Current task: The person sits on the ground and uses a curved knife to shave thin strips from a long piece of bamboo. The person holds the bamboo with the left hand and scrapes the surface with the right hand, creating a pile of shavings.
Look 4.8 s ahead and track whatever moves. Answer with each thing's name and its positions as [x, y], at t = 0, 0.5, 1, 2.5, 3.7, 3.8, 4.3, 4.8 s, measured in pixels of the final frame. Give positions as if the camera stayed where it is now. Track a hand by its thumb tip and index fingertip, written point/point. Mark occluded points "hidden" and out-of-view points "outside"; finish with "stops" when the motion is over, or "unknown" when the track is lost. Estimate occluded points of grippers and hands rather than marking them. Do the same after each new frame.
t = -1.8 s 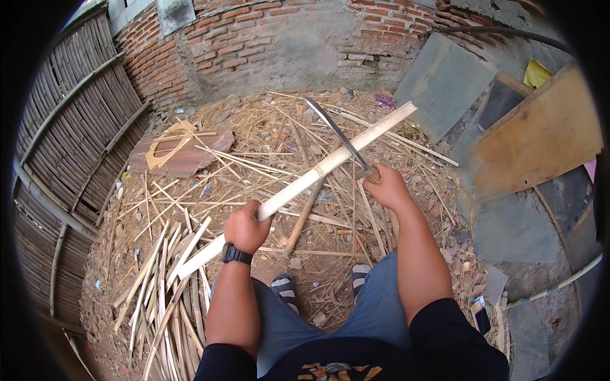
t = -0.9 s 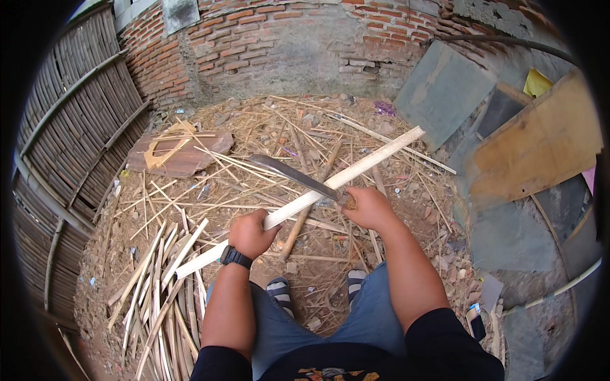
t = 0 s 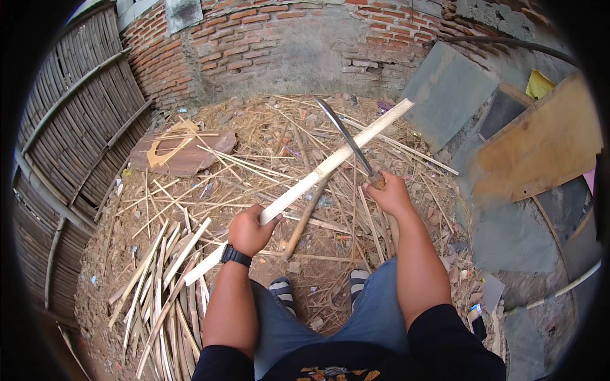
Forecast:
long pale bamboo slat: [302, 187] [303, 192] [303, 197] [298, 207] [296, 218] stops
curved knife with wooden handle: [351, 141] [318, 166] [304, 182] [328, 171] [299, 201] stops
left hand: [281, 219]/[264, 221] [282, 222]/[265, 223] [284, 223]/[266, 225] [287, 227]/[267, 227] [290, 234]/[271, 231] stops
right hand: [364, 187]/[373, 177] [351, 198]/[356, 186] [347, 206]/[351, 191] [355, 202]/[362, 186] [338, 223]/[343, 210] stops

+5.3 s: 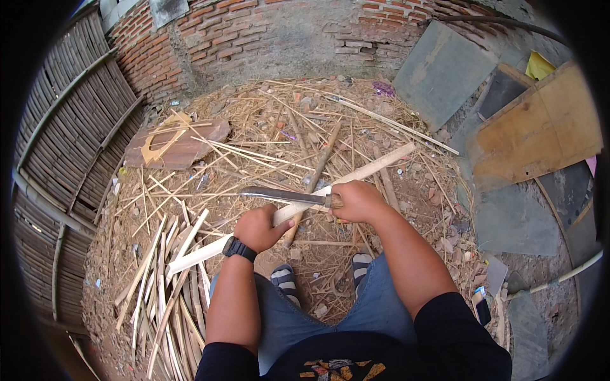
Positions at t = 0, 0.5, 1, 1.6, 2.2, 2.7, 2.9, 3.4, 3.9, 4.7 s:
long pale bamboo slat: [294, 210] [295, 209] [297, 212] [297, 213] [295, 216] [288, 203] [290, 190] [290, 186] [291, 175] [293, 180]
curved knife with wooden handle: [291, 196] [289, 197] [287, 199] [289, 201] [290, 204] [302, 190] [321, 163] [330, 150] [324, 146] [314, 157]
left hand: [292, 224]/[273, 220] [295, 225]/[275, 220] [297, 226]/[277, 221] [297, 227]/[277, 222] [296, 229]/[278, 221] [281, 216]/[264, 215] [275, 212]/[259, 211] [272, 208]/[258, 206] [269, 206]/[256, 205] [274, 207]/[259, 207]
right hand: [335, 213]/[330, 197] [334, 214]/[330, 198] [333, 215]/[331, 199] [332, 218]/[332, 202] [331, 220]/[334, 205] [351, 205]/[352, 190] [359, 193]/[362, 180] [356, 188]/[363, 175] [354, 183]/[362, 170] [348, 192]/[354, 176]

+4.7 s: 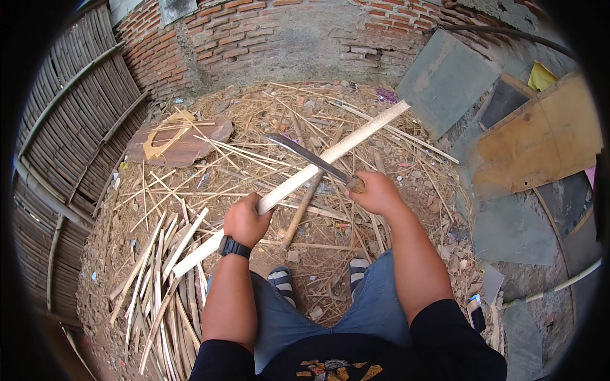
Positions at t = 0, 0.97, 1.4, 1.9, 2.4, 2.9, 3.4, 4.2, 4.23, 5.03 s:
long pale bamboo slat: [294, 182] [294, 189] [291, 193] [294, 201] [295, 207] stops
curved knife with wooden handle: [315, 160] [301, 175] [297, 182] [296, 189] [292, 196] [291, 196] [288, 200] stops
left hand: [273, 208]/[258, 208] [275, 212]/[260, 209] [277, 213]/[261, 211] [282, 218]/[267, 213] [285, 222]/[270, 215] [284, 222]/[270, 216] [285, 223]/[270, 217] stops
right hand: [347, 196]/[354, 181] [339, 204]/[345, 189] [337, 208]/[343, 193] [336, 212]/[339, 196] [331, 217]/[335, 203] [332, 218]/[335, 203] [327, 221]/[332, 207] stops

